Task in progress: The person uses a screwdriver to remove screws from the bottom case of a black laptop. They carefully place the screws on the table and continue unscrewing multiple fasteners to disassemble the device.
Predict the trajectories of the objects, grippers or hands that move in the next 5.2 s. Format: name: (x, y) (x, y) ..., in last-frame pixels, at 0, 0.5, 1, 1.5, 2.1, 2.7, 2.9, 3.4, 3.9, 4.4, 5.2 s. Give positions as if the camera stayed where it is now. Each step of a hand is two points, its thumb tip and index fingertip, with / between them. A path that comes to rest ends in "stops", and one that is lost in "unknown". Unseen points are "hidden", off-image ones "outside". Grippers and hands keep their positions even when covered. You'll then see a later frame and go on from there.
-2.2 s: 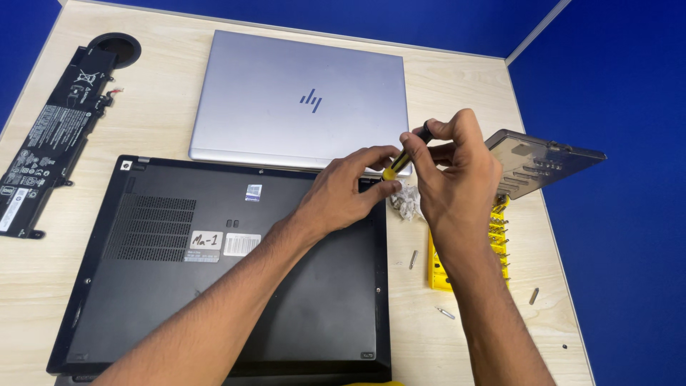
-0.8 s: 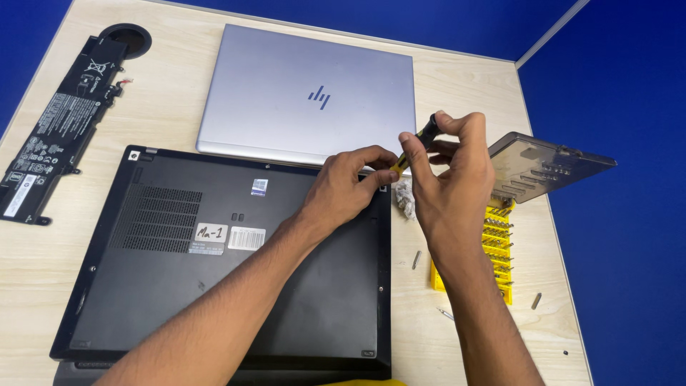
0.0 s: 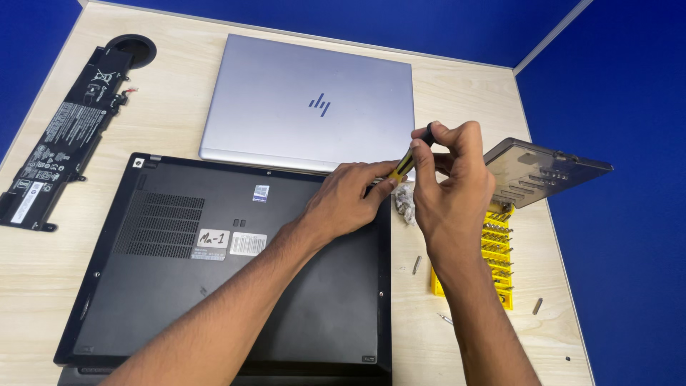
yellow and black screwdriver: (409, 158) (411, 155) (413, 161) (419, 163) (463, 134) (447, 191) (449, 182) (486, 151) (502, 151) (503, 149) (483, 150)
metal screwdriver bit: hidden hidden hidden hidden (378, 179) (381, 175) (382, 173) (385, 169) (414, 155) (417, 149) (415, 144)
left hand: (392, 186)/(400, 172) (389, 180)/(397, 170) (398, 190)/(394, 168) (367, 156)/(384, 150) (368, 162)/(382, 157) (382, 163)/(375, 166) (372, 156)/(380, 153) (381, 170)/(390, 162) (407, 161)/(416, 157) (415, 155)/(422, 156) (460, 160)/(460, 129)
right hand: (415, 139)/(433, 143) (414, 144)/(432, 137) (404, 145)/(439, 151) (436, 144)/(449, 150) (493, 111)/(515, 118) (473, 151)/(477, 142) (478, 148)/(487, 138) (544, 144)/(557, 141) (551, 157)/(548, 146) (546, 159)/(542, 146) (519, 162)/(508, 150)

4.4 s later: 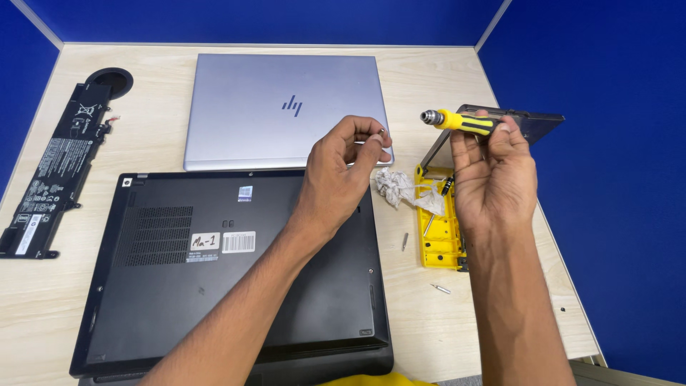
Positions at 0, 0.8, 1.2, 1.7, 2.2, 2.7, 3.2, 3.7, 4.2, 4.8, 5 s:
yellow and black screwdriver: (467, 123) (448, 127) (445, 131) (454, 117) (467, 107) (451, 115) (454, 122) (451, 126) (430, 125) (400, 143) (397, 142)
metal screwdriver bit: (379, 133) (373, 127) (376, 127) (380, 125) (388, 141) (384, 156) (392, 159) (386, 158) (372, 158) (361, 174) (361, 175)
left hand: (378, 139)/(386, 139) (417, 136)/(413, 107) (373, 135)/(398, 102) (371, 130)/(393, 99) (383, 145)/(396, 103) (378, 154)/(387, 105) (389, 163)/(391, 158) (381, 161)/(383, 160) (367, 166)/(369, 164) (341, 164)/(347, 163) (344, 163)/(348, 165)
right hand: (508, 126)/(503, 115) (483, 133)/(473, 123) (486, 131)/(478, 124) (509, 109)/(515, 99) (523, 86)/(540, 67) (487, 85)/(512, 75) (489, 88)/(513, 76) (479, 79)/(503, 100) (439, 96)/(475, 103) (403, 126)/(427, 116) (394, 125)/(417, 117)

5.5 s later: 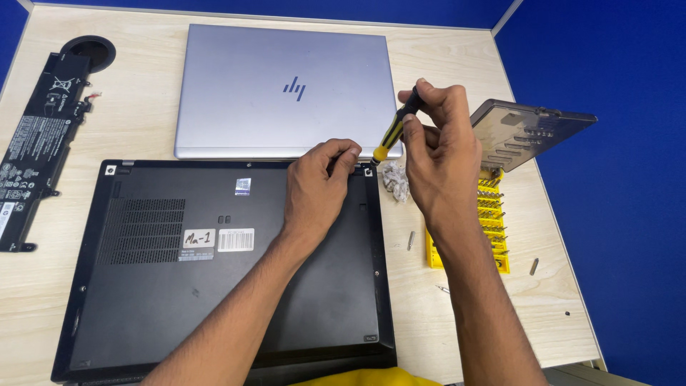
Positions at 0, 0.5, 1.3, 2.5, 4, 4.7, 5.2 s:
yellow and black screwdriver: (398, 125) (395, 124) (391, 124) (391, 133) (386, 130) (428, 114) (455, 184)
left hand: (355, 152)/(356, 150) (351, 152)/(355, 148) (381, 157)/(379, 137) (384, 164)/(382, 144) (372, 154)/(382, 139) (351, 146)/(364, 137) (366, 170)/(367, 162)
right hand: (409, 117)/(416, 99) (407, 114)/(413, 98) (398, 116)/(404, 103) (389, 116)/(406, 110) (392, 119)/(400, 114) (439, 82)/(460, 95) (486, 153)/(506, 143)

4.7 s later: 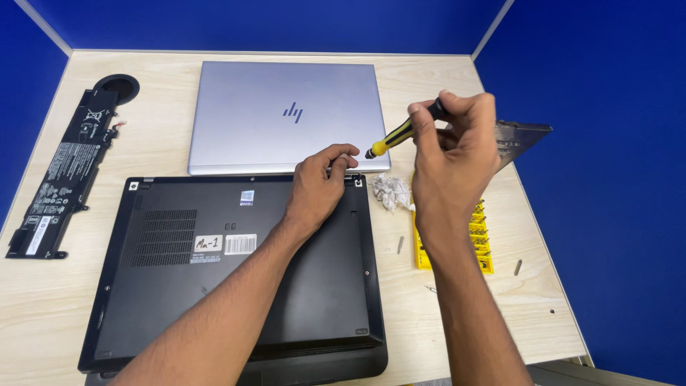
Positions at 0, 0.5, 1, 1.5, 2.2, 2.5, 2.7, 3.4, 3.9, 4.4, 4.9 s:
yellow and black screwdriver: (407, 129) (435, 190) (495, 225) (530, 289) (640, 378) outside outside outside (653, 355) (552, 329) (458, 326)
metal screwdriver bit: hidden hidden (414, 228) (446, 288) (539, 377) outside outside outside (533, 352) (449, 341) (363, 342)
tiny black screw: hidden hidden hidden (442, 279) (515, 357) (496, 334) (483, 329) (509, 340) (500, 327) (431, 308) (369, 289)
left hand: (343, 159)/(355, 151) (358, 181)/(359, 173) (383, 215)/(385, 203) (438, 283)/(442, 273) (508, 339)/(516, 340) (492, 338)/(482, 323) (482, 330)/(473, 323) (504, 343)/(505, 331) (493, 338)/(492, 323) (428, 321)/(426, 302) (366, 300)/(370, 285)
right hand: (415, 102)/(433, 113) (460, 162)/(477, 153) (552, 211)/(568, 212) (592, 282)/(614, 280) (646, 371)/outside (676, 380)/outside (677, 379)/outside outside (669, 358)/outside (560, 320)/(656, 310) (447, 309)/(553, 314)

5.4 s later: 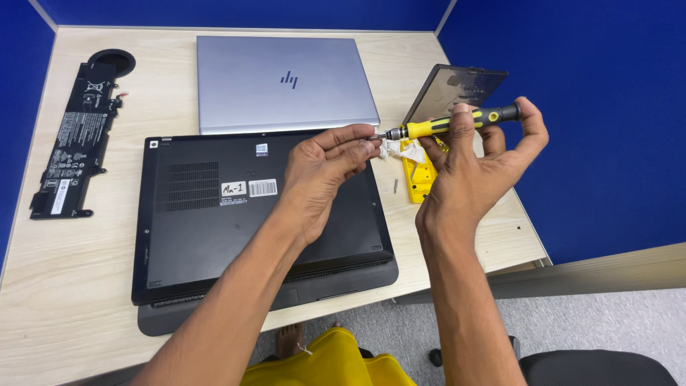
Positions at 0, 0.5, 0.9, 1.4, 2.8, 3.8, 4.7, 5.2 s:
yellow and black screwdriver: (452, 122) (458, 103) (434, 79) (364, 59) (307, 82) (558, 227) (543, 216) (578, 188)
metal screwdriver bit: (379, 136) (386, 122) (366, 110) (295, 88) (261, 134) (504, 242) (500, 236) (510, 194)
tiny black screw: (372, 137) (383, 122) (363, 112) (267, 91) hidden hidden hidden (456, 220)
tiny black screw: (519, 227) (519, 227) (519, 227) (519, 227) (519, 227) (519, 227) (507, 193) (499, 170)
left hand: (371, 150)/(374, 133) (377, 131)/(377, 123) (357, 119)/(356, 118) (265, 101)/(270, 98) (252, 115)/(262, 125) (461, 213)/(457, 211) (488, 205)/(484, 205) (489, 169)/(491, 166)
right hand: (461, 112)/(518, 100) (468, 93)/(518, 78) (437, 67)/(490, 44) (369, 43)/(419, 24) (304, 61)/(343, 32) (567, 214)/(605, 208) (544, 204)/(584, 195) (592, 176)/(643, 176)

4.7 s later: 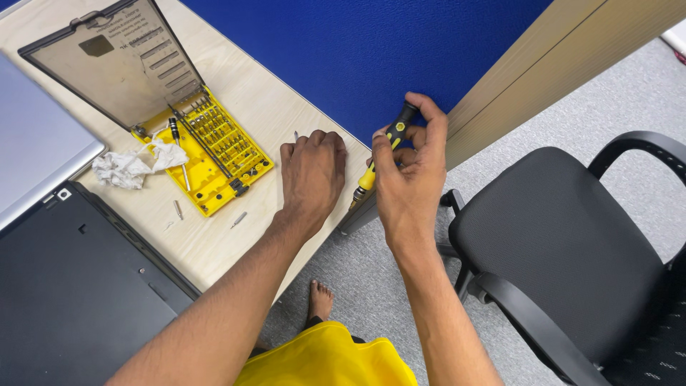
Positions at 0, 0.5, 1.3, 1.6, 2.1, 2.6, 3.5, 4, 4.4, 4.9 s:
yellow and black screwdriver: (385, 150) (381, 121) (64, 167) outside outside outside outside outside outside outside
metal screwdriver bit: (353, 205) (314, 175) (6, 264) outside outside outside outside outside hidden hidden
tiny black screw: (333, 143) (298, 134) (57, 229) outside outside outside hidden hidden hidden hidden
left hand: (341, 150)/(339, 149) (290, 135)/(299, 120) (67, 230)/(84, 195) outside outside outside outside outside outside outside
right hand: (379, 134)/(413, 96) (382, 101)/(443, 58) (11, 161)/(118, 58) outside outside/(12, 224) outside outside outside outside outside

